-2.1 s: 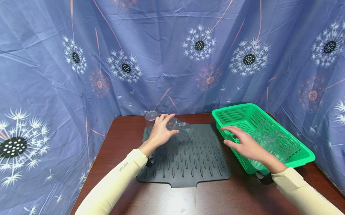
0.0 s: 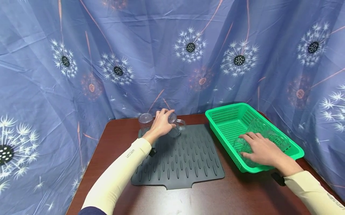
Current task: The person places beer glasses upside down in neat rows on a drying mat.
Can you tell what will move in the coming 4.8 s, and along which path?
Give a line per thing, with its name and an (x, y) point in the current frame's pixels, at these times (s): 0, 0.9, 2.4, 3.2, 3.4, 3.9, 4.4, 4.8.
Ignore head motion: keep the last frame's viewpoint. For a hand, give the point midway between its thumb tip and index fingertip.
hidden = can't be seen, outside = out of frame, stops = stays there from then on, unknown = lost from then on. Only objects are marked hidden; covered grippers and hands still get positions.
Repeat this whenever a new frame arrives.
left hand: (178, 118) (182, 119) (181, 118) (180, 118) (180, 121) (178, 132) (177, 145) (175, 153)

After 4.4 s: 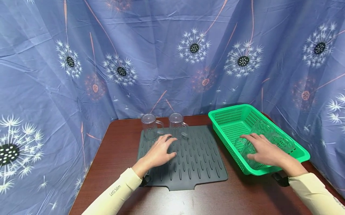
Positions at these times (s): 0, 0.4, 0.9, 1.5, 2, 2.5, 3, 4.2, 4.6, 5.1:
clear beer mug with handle: (250, 150) (249, 149) (248, 149) (248, 146) (246, 140) (238, 129) (221, 126) (197, 137) stops
left hand: (180, 146) (178, 154) (174, 161) (174, 162) (174, 163) (174, 163) (174, 160) (189, 136) (188, 136) (188, 132)
right hand: (247, 146) (247, 146) (247, 146) (248, 141) (248, 132) (242, 121) (230, 117) (207, 127) (204, 130) (205, 130)

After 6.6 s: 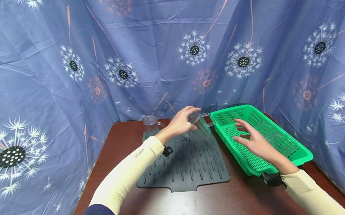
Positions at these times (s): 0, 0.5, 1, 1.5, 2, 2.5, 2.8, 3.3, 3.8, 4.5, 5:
left hand: (202, 118) (204, 114) (203, 114) (206, 117) (207, 120) (207, 119) (206, 119) (207, 119) (209, 119) (208, 119) (204, 124)
right hand: (237, 127) (244, 128) (251, 128) (263, 124) (268, 126) (273, 131) (271, 133) (272, 136) stops

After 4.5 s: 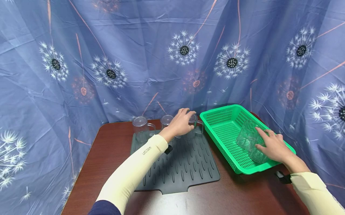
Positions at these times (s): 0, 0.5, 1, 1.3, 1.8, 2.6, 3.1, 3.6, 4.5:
clear beer mug with handle: (264, 150) (264, 150) (262, 150) (261, 151) (259, 151) (258, 152) (257, 151) (253, 151) (243, 136)
left hand: (198, 119) (194, 124) (190, 137) (185, 147) (177, 156) (171, 167) (170, 172) stops
right hand: (259, 136) (259, 136) (257, 139) (255, 142) (253, 144) (252, 145) (253, 145) (253, 144) (248, 131)

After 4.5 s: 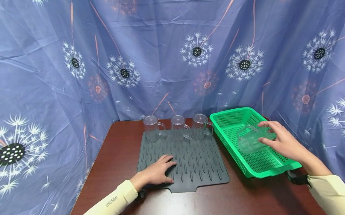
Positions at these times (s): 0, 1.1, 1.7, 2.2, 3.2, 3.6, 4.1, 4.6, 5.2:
clear beer mug with handle: (255, 139) (228, 134) (213, 140) (205, 146) (192, 154) (190, 154) (185, 153) (179, 153) (167, 154)
left hand: (178, 173) (179, 173) (180, 171) (179, 167) (181, 156) (181, 154) (176, 150) (172, 149) (164, 147)
right hand: (261, 133) (240, 125) (226, 130) (217, 136) (203, 145) (201, 146) (197, 146) (192, 149) (193, 153)

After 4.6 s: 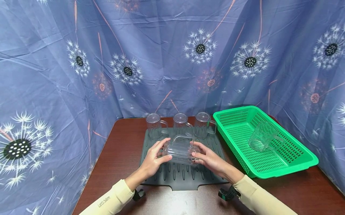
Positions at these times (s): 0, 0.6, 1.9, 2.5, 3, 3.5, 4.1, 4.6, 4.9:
clear beer mug with handle: (180, 151) (168, 152) (151, 145) stops
left hand: (174, 147) (166, 145) (153, 136) (155, 136) (156, 136) (157, 136) (160, 140) (174, 153) (180, 161)
right hand: (194, 148) (194, 152) (202, 150) (209, 144) (229, 130) (245, 121) (255, 121) (258, 126) (259, 129)

